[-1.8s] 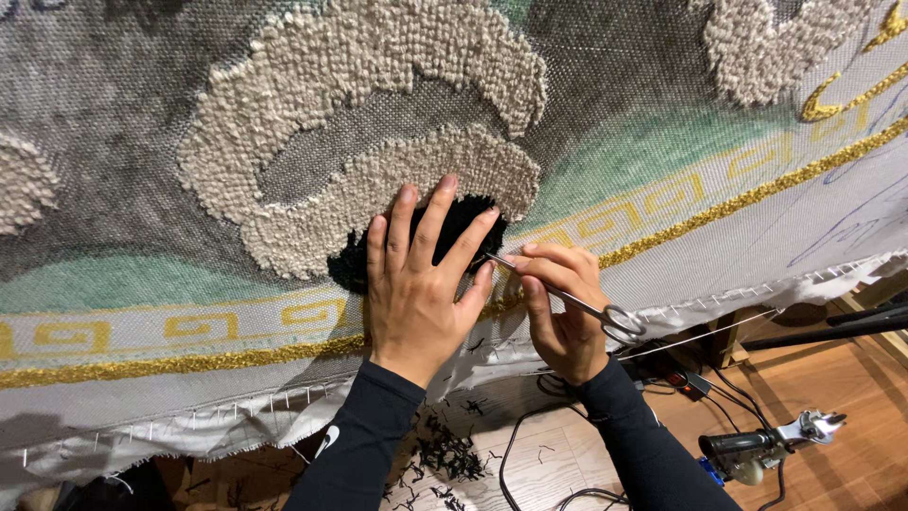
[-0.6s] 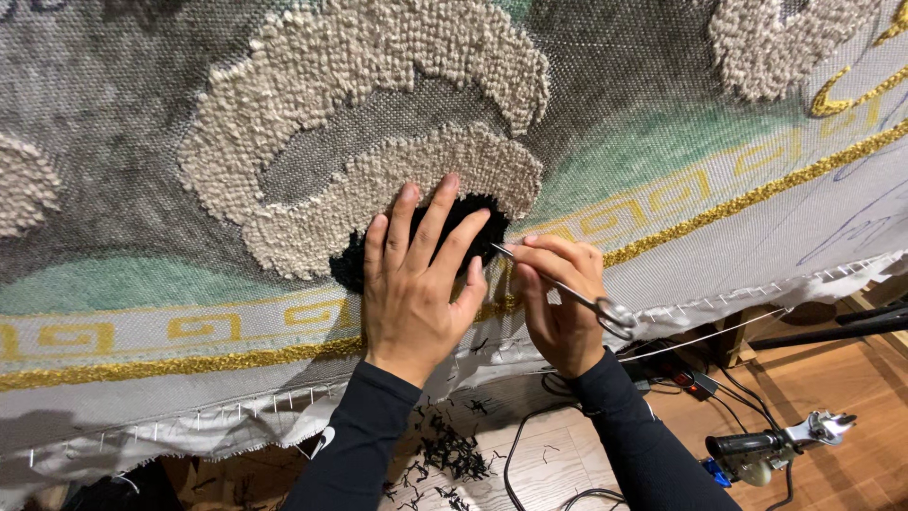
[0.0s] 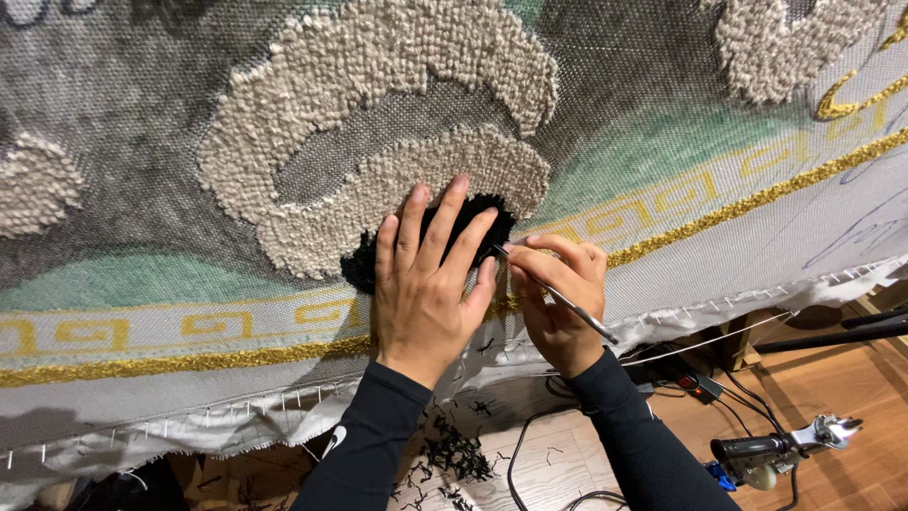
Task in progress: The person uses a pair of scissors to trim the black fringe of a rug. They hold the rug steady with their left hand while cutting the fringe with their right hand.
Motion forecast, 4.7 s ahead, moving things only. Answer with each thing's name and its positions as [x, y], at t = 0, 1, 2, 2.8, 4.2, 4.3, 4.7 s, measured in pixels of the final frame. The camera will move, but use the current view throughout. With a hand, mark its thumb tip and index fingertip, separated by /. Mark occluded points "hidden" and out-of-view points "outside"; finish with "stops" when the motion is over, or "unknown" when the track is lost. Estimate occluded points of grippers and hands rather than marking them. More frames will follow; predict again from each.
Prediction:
small metal scissors: [563, 299] [577, 290] [537, 272] [599, 286] [575, 296] [572, 292] [546, 311]
left hand: [488, 264]/[490, 214] [486, 260]/[483, 212] [468, 269]/[486, 210] [459, 267]/[486, 209] [476, 267]/[492, 216] stops
right hand: [515, 266]/[513, 252] [525, 268]/[524, 257] [503, 269]/[514, 252] [549, 286]/[532, 266] [529, 277]/[524, 259] [527, 275]/[523, 257] [504, 279]/[503, 263]

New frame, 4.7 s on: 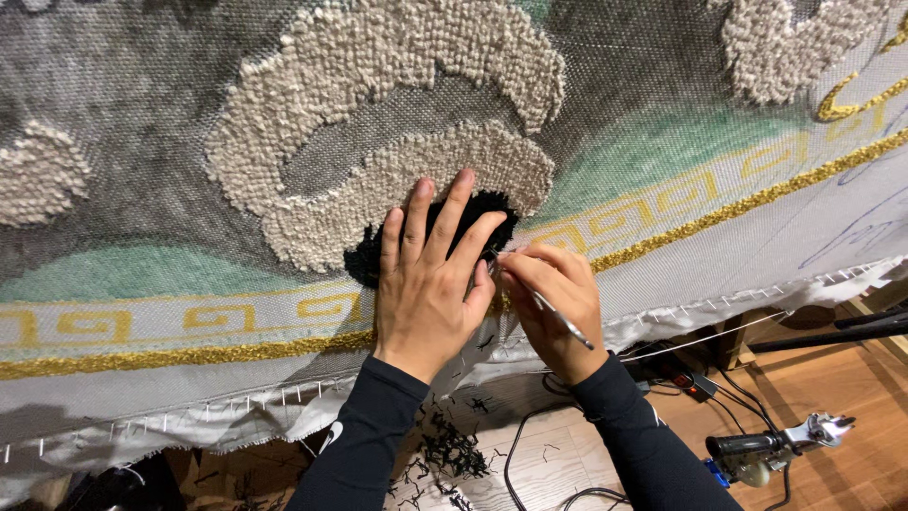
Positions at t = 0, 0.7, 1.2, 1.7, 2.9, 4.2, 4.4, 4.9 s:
small metal scissors: [552, 311] [555, 306] [564, 305] [566, 307] [562, 301] stops
right hand: [510, 278]/[510, 261] [512, 275]/[509, 261] [522, 277]/[521, 263] [521, 276]/[518, 261] [521, 268]/[518, 256] stops

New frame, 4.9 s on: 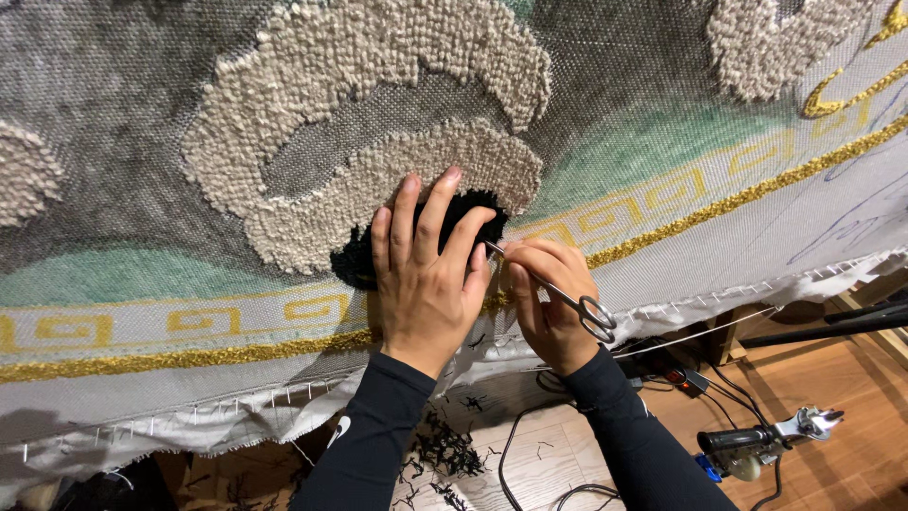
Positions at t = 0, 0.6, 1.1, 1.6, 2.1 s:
left hand: [480, 248]/[485, 217] [481, 250]/[485, 217] [481, 256]/[490, 215] [484, 260]/[485, 213] [490, 250]/[492, 196]

